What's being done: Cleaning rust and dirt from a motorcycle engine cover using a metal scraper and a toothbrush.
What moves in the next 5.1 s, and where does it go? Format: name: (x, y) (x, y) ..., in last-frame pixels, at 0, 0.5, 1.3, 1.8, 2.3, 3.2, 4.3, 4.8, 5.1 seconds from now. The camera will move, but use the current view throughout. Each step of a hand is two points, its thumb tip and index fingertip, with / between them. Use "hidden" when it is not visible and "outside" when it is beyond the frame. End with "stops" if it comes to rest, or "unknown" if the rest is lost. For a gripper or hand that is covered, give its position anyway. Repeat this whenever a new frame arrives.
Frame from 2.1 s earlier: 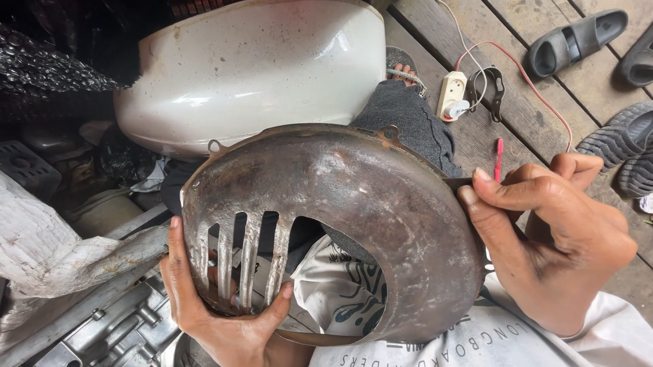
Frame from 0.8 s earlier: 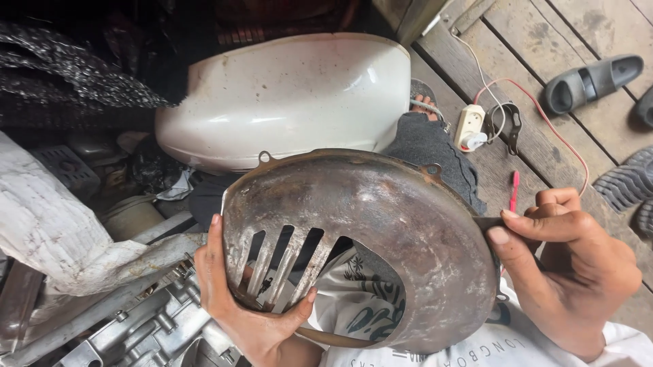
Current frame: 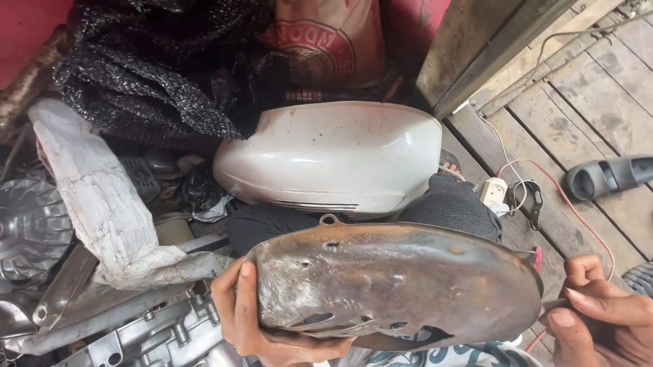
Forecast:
rusty slotted metal engine cover: (393, 285) (381, 306) (367, 311) (361, 287) (352, 285) (340, 290) (358, 307) (364, 311) (344, 293)
small flat metal scraper blade: (556, 304) (592, 273) (617, 237) (581, 294) (567, 297) (536, 301) (546, 325) (550, 330) (519, 296)
left hand: (359, 318)/(251, 258) (356, 329)/(190, 317) (349, 338)/(178, 357) (318, 342)/(197, 285) (312, 338)/(196, 283) (298, 347)/(192, 286) (264, 325)/(199, 297) (258, 330)/(203, 302) (313, 343)/(201, 288)
right hand: (560, 308)/(581, 298) (597, 288)/(611, 268) (610, 245)/(608, 234) (592, 305)/(615, 293) (579, 306)/(604, 292) (545, 309)/(572, 301) (553, 333)/(579, 314) (560, 336)/(583, 327) (522, 300)/(546, 291)

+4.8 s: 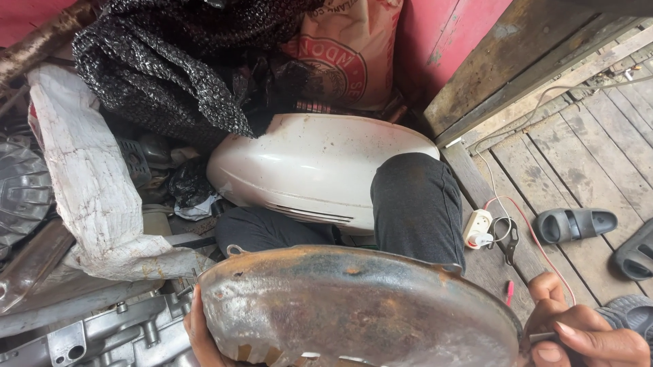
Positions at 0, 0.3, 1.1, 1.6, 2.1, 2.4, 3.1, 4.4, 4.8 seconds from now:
rusty slotted metal engine cover: (359, 314) (353, 287) (368, 212) stops
small flat metal scraper blade: (543, 336) (518, 303) (432, 194) (428, 196) (428, 198) (428, 200) (435, 205) (431, 191) (426, 192)
left hand: (251, 323)/(196, 289) (318, 335)/(209, 268) (335, 250)/(280, 195) (336, 249)/(281, 197) (336, 247)/(278, 197) (335, 248)/(278, 197) (335, 244)/(281, 193) stops
right hand: (551, 342)/(573, 333) (519, 307)/(543, 298) (442, 197)/(437, 187) (438, 197)/(437, 194) (438, 201)/(436, 199) (437, 201)/(439, 203) (442, 206)/(445, 209) (429, 191)/(436, 188) (431, 189)/(432, 196)

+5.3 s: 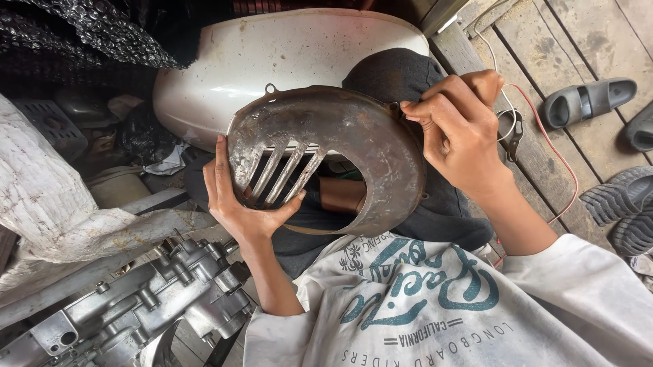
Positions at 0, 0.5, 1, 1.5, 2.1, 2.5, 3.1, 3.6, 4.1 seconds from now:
small flat metal scraper blade: (402, 111) (404, 111) (408, 114) (419, 129) (416, 129) (419, 129) (422, 132) (420, 131) (427, 139)
left hand: (302, 186)/(222, 140) (304, 185)/(223, 138) (304, 185)/(225, 140) (311, 183)/(223, 140) (310, 183)/(221, 139) (310, 184)/(221, 140) (314, 182)/(222, 141) (310, 175)/(219, 144) (317, 187)/(231, 147)
right hand: (415, 102)/(410, 116) (417, 106)/(413, 117) (419, 106)/(415, 119) (426, 112)/(419, 130) (421, 112)/(418, 134) (425, 113)/(421, 133) (427, 116)/(421, 133) (426, 114)/(417, 132) (434, 126)/(426, 140)

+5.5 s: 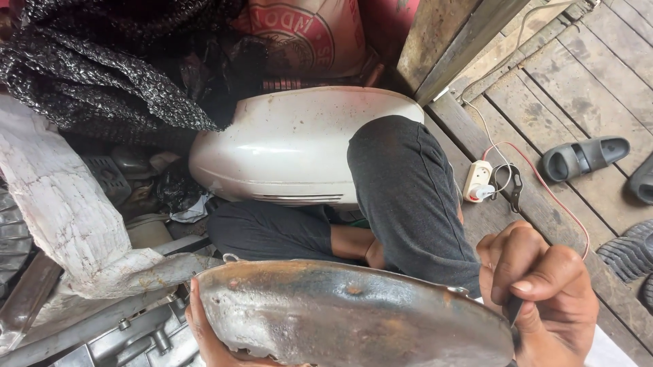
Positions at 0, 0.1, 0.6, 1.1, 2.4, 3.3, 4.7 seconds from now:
rusty slotted metal engine cover: (352, 318) (352, 317) (352, 314) (352, 304) (357, 181) (354, 180) (352, 176)
small flat metal scraper blade: (514, 308) (513, 305) (509, 300) (508, 290) (429, 148) (419, 144) (424, 146)
left hand: (295, 356)/(193, 281) (308, 355)/(192, 278) (319, 352)/(198, 274) (322, 342)/(202, 267) (331, 218)/(266, 194) (331, 215)/(266, 191) (328, 212)/(265, 189)
right hand: (516, 299)/(521, 296) (515, 295)/(518, 293) (513, 291)/(517, 285) (511, 283)/(512, 276) (427, 140)/(428, 141) (421, 135)/(417, 143) (428, 140)/(426, 144)

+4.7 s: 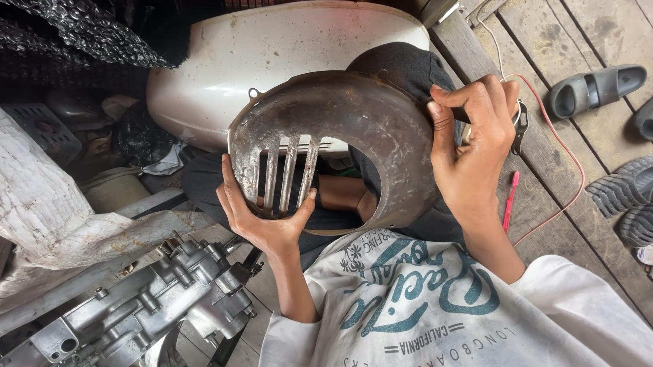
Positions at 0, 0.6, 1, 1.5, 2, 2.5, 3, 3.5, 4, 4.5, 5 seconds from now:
right hand: (433, 92)/(430, 98) (432, 96)/(434, 102) (428, 96)/(434, 101) (424, 93)/(430, 107) (420, 90)/(425, 106) (425, 96)/(430, 105) (421, 95)/(428, 100) (420, 89)/(430, 98) (425, 100)/(431, 97) (418, 100)/(431, 107) (415, 100)/(424, 100)

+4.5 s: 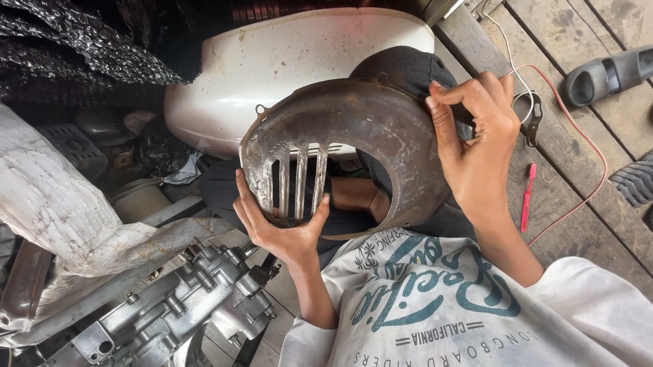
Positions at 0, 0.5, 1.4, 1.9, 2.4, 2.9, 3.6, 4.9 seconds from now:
rusty slotted metal engine cover: (346, 141) (345, 142) (348, 262) (347, 285) (344, 256) (369, 181) (388, 154) (377, 151)
small flat metal scraper blade: (428, 96) (424, 94) (535, 262) (549, 293) (515, 243) (474, 154) (449, 101) (444, 99)
left hand: (325, 192)/(241, 172) (324, 193)/(239, 175) (306, 316)/(179, 270) (315, 338)/(175, 285) (302, 306)/(184, 263) (330, 232)/(246, 197) (355, 220)/(285, 190) (352, 217)/(275, 185)
right hand: (424, 98)/(438, 105) (421, 98)/(429, 98) (534, 256)/(549, 255) (548, 289)/(559, 283) (513, 245)/(528, 236) (480, 157)/(490, 143) (457, 105)/(455, 94) (454, 102)/(455, 94)

